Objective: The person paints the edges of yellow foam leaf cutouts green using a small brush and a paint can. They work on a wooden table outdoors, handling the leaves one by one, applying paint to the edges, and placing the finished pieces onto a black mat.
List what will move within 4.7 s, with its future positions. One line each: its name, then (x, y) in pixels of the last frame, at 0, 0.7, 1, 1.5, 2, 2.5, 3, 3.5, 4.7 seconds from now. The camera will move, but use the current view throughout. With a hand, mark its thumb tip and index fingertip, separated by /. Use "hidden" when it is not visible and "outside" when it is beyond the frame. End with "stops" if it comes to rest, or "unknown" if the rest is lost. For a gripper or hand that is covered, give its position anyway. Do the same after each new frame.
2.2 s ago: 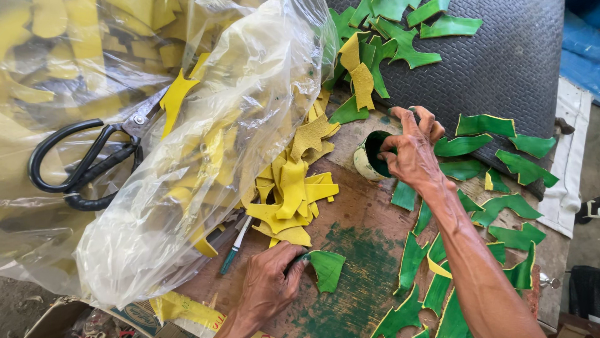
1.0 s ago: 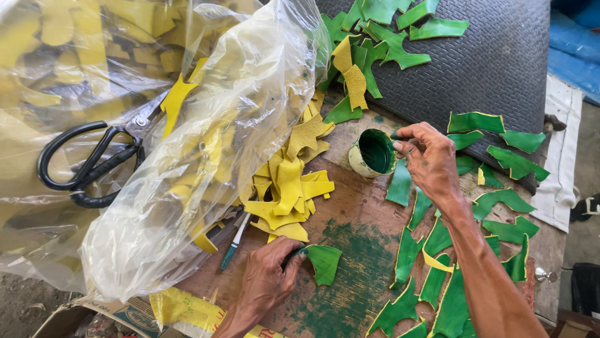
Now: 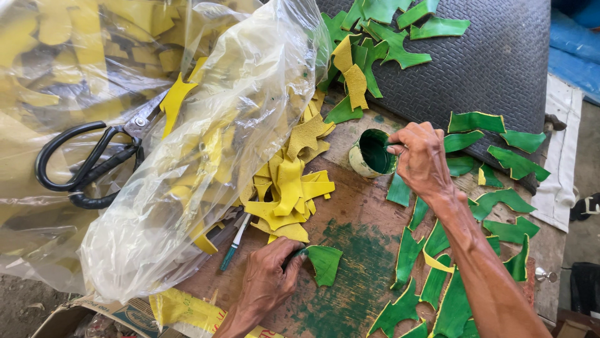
small green-stained paint dauber: (386, 146) (381, 175) (340, 265) (336, 266) (327, 271) (327, 269) (351, 240) (343, 245) (333, 253)
right hand: (389, 145)/(391, 143) (382, 178)/(383, 173) (339, 266)/(346, 259) (331, 270)/(338, 265) (325, 277)/(332, 269) (333, 277)/(337, 270) (349, 243)/(359, 240) (338, 252)/(349, 249) (334, 256)/(338, 252)

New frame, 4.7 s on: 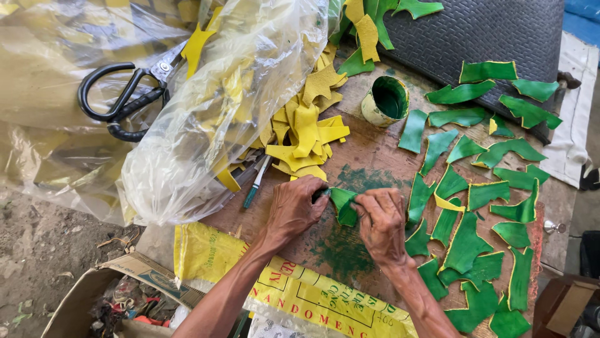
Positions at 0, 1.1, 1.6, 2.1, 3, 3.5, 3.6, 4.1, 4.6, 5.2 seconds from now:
green fan-shaped foam cutout: (342, 204) (346, 204) (346, 205) (347, 205) (341, 213) (337, 219) (337, 219) (337, 221) (338, 223) (331, 220)
small green-stained paint dauber: (353, 202) (356, 214) (360, 207) (363, 195) (362, 222) (348, 229) (348, 228) (355, 211) (358, 204) (343, 208)
left hand: (326, 195)/(323, 189) (327, 196)/(324, 189) (327, 196)/(323, 190) (328, 197)/(325, 190) (321, 229)/(330, 200) (312, 226)/(327, 200) (313, 228)/(327, 202) (314, 226)/(329, 203) (316, 226)/(328, 197) (316, 227)/(323, 181)
right hand: (355, 204)/(359, 200) (357, 221)/(360, 213) (355, 215)/(363, 211) (357, 202)/(365, 198) (362, 227)/(370, 221) (349, 234)/(354, 227) (348, 235)/(353, 229) (350, 211)/(359, 209) (352, 210)/(361, 210) (336, 212)/(345, 211)

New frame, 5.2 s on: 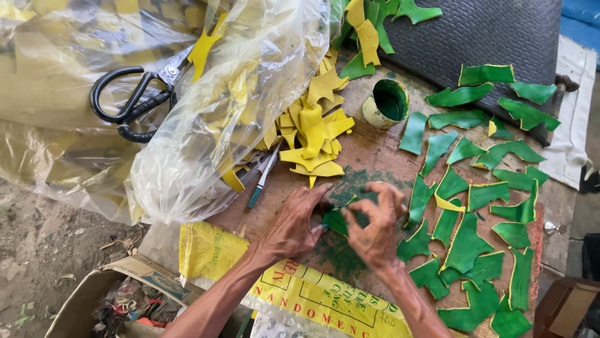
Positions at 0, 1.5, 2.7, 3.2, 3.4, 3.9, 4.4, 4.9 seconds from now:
green fan-shaped foam cutout: (336, 221) (341, 201) (347, 213) (347, 225) (354, 221) (373, 203) (554, 48) (550, 83)
small green-stained paint dauber: (347, 208) (340, 214) (362, 195) (356, 209) (368, 199) (440, 201) (466, 187) (468, 196)
left hand: (321, 228)/(328, 182) (338, 235)/(322, 189) (339, 238)/(326, 190) (334, 239)/(334, 197) (333, 239)/(334, 197) (350, 231)/(369, 186) (519, 73)/(550, 24) (527, 82)/(552, 66)
right hand: (340, 212)/(349, 212) (341, 210)/(351, 211) (355, 205)/(364, 201) (356, 211)/(364, 207) (362, 207)/(369, 202) (437, 205)/(448, 201) (463, 190)/(475, 189) (462, 200)/(474, 197)

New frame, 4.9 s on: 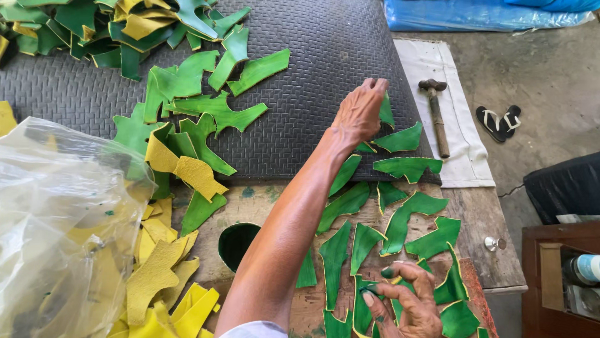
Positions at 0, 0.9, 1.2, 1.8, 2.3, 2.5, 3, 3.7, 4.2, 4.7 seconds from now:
green fan-shaped foam cutout: (386, 111) (350, 143) stops
notched green foam cutout with yellow back: (199, 177) (199, 177) (210, 189) (202, 178) outside outside outside outside outside outside
small green-stained paint dauber: (368, 288) (338, 312) (337, 308) (342, 309) (326, 336) outside outside outside outside outside
left hand: (369, 111)/(380, 89) (188, 181)/(190, 164) (190, 177)/(191, 164) (180, 177)/(180, 176) outside outside outside outside outside outside
right hand: (365, 296)/(375, 288) (341, 313)/(344, 306) (341, 311)/(344, 301) (344, 314)/(348, 303) outside/(332, 332) outside outside outside outside outside

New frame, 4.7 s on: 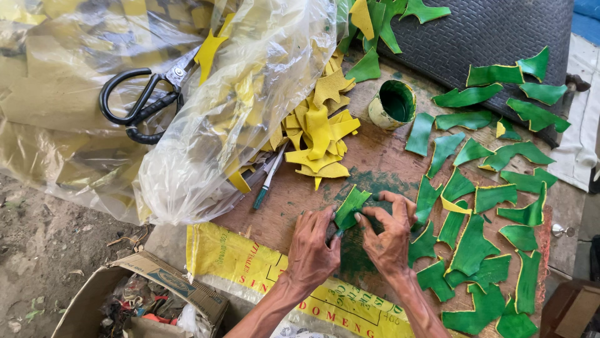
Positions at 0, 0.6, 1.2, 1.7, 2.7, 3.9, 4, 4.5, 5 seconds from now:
small green-stained paint dauber: (358, 212) (357, 215) (348, 221) (342, 221) (350, 207) (376, 195) (368, 210) (386, 188) (360, 218)
right hand: (357, 218)/(364, 211) (357, 223)/(361, 213) (345, 227)/(353, 223) (344, 226)/(348, 217) (348, 211)/(355, 205) (373, 198)/(380, 195) (364, 213)/(372, 210) (384, 192)/(392, 189) (354, 215)/(361, 214)

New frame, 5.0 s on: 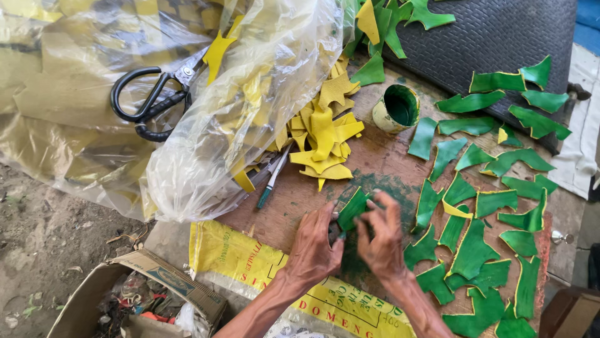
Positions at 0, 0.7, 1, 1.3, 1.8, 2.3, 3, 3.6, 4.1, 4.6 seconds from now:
notched green foam cutout with yellow back: (352, 209) (353, 211) (353, 205) (358, 202) (358, 213) (361, 215) (473, 92) (462, 89) stops
small green-stained paint dauber: (359, 219) (362, 208) (346, 219) (347, 212) (382, 195) (405, 196) (461, 208) (451, 208) (421, 201) (430, 201)
light green triangular foam cutout: (369, 72) (369, 72) (369, 72) (369, 72) (369, 72) (369, 72) (369, 72) (369, 72) (369, 72) (390, 68)
left hand: (336, 240)/(332, 200) (339, 239)/(333, 201) (339, 240)/(332, 200) (339, 241)/(330, 200) (346, 240)/(339, 204) (346, 242)/(341, 209) (448, 103)/(458, 87) (435, 71)/(431, 70) (363, 70)/(370, 65) (374, 66)/(375, 69)
right hand: (354, 217)/(361, 215) (361, 210)/(367, 207) (348, 216)/(355, 214) (344, 217)/(351, 213) (379, 201)/(388, 196) (404, 200)/(414, 197) (462, 212)/(465, 206) (453, 216)/(455, 205) (421, 208)/(426, 197) (428, 212)/(436, 198)

